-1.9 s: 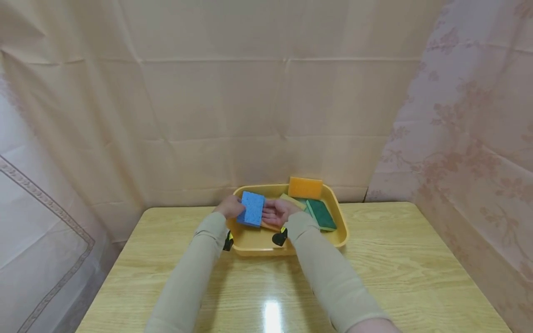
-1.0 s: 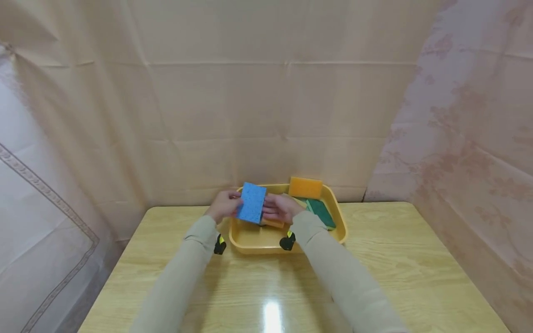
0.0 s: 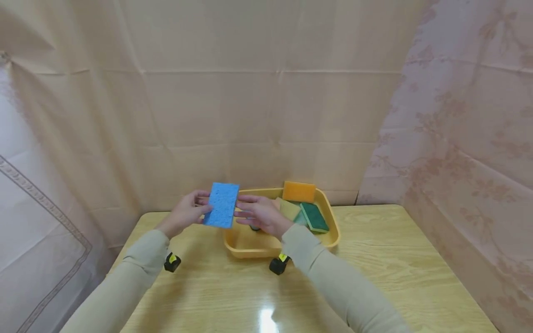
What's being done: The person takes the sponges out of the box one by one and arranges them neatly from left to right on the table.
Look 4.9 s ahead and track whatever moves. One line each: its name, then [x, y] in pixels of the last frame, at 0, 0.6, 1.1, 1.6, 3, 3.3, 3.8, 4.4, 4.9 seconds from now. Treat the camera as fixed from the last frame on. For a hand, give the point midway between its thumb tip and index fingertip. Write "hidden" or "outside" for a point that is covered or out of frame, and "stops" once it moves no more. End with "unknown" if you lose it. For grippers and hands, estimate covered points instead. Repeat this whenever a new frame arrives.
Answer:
flat blue textured sponge: [222, 205] [206, 223] [189, 252] [187, 277] [193, 283] [193, 284] [191, 283] [192, 284] [197, 294]
left hand: [212, 200] [196, 217] [179, 243] [178, 265] [179, 280] [178, 281] [178, 282] [178, 278] [199, 253]
right hand: [238, 201] [220, 222] [202, 247] [201, 272] [200, 286] [200, 285] [200, 283] [201, 285] [218, 264]

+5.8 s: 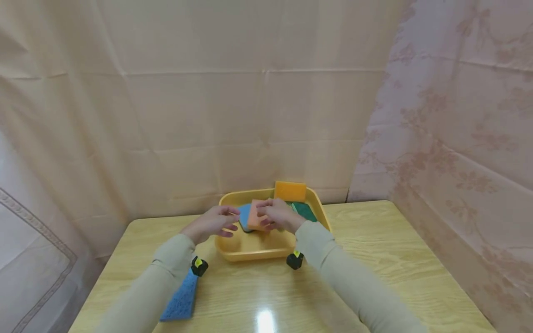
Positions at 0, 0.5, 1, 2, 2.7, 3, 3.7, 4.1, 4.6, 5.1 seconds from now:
left hand: [241, 215] [248, 206] [249, 203] [251, 208] [254, 212] [255, 215] [254, 213] [252, 211] [248, 208] [250, 204]
right hand: [257, 209] [271, 202] [269, 203] [267, 211] [266, 213] [267, 217] [265, 212] [265, 207] [265, 203] [266, 202]

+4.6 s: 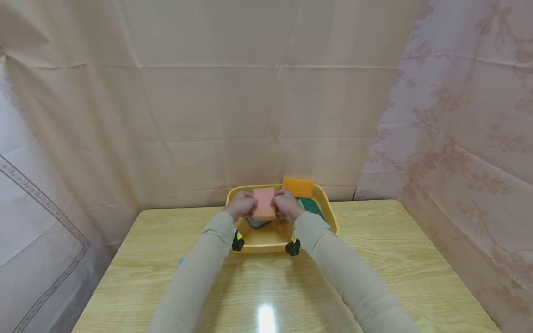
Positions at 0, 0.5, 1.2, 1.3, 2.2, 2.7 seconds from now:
pink sponge: [264, 203] [265, 202] [263, 202] [262, 203] [252, 218] [240, 231]
left hand: [256, 203] [258, 199] [256, 198] [255, 198] [244, 212] [231, 224]
right hand: [273, 199] [274, 197] [273, 199] [273, 199] [264, 214] [251, 227]

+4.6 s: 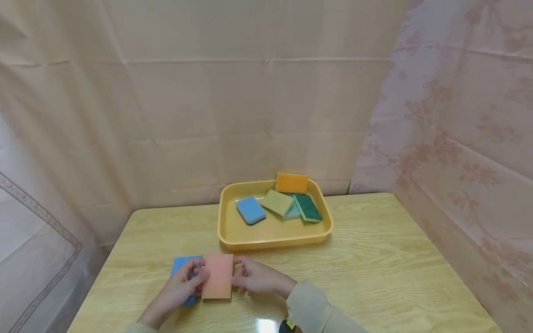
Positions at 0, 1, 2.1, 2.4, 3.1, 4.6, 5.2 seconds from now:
left hand: [210, 267] [208, 271] [209, 273] [208, 273] [208, 272] [223, 242] [237, 212]
right hand: [231, 271] [230, 274] [229, 275] [229, 275] [231, 273] [243, 229] [261, 199]

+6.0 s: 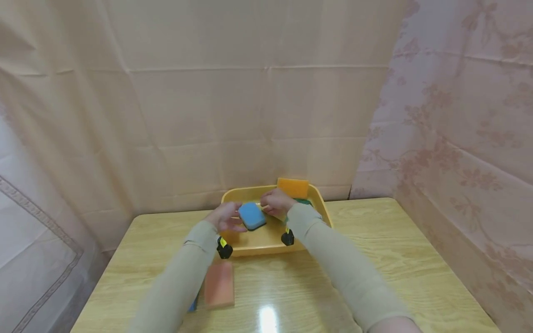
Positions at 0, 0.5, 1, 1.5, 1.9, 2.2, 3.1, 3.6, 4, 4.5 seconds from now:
right hand: [261, 201] [258, 207] [259, 209] [259, 208] [259, 210] [260, 211] [260, 214] [258, 215] [258, 214] [256, 210]

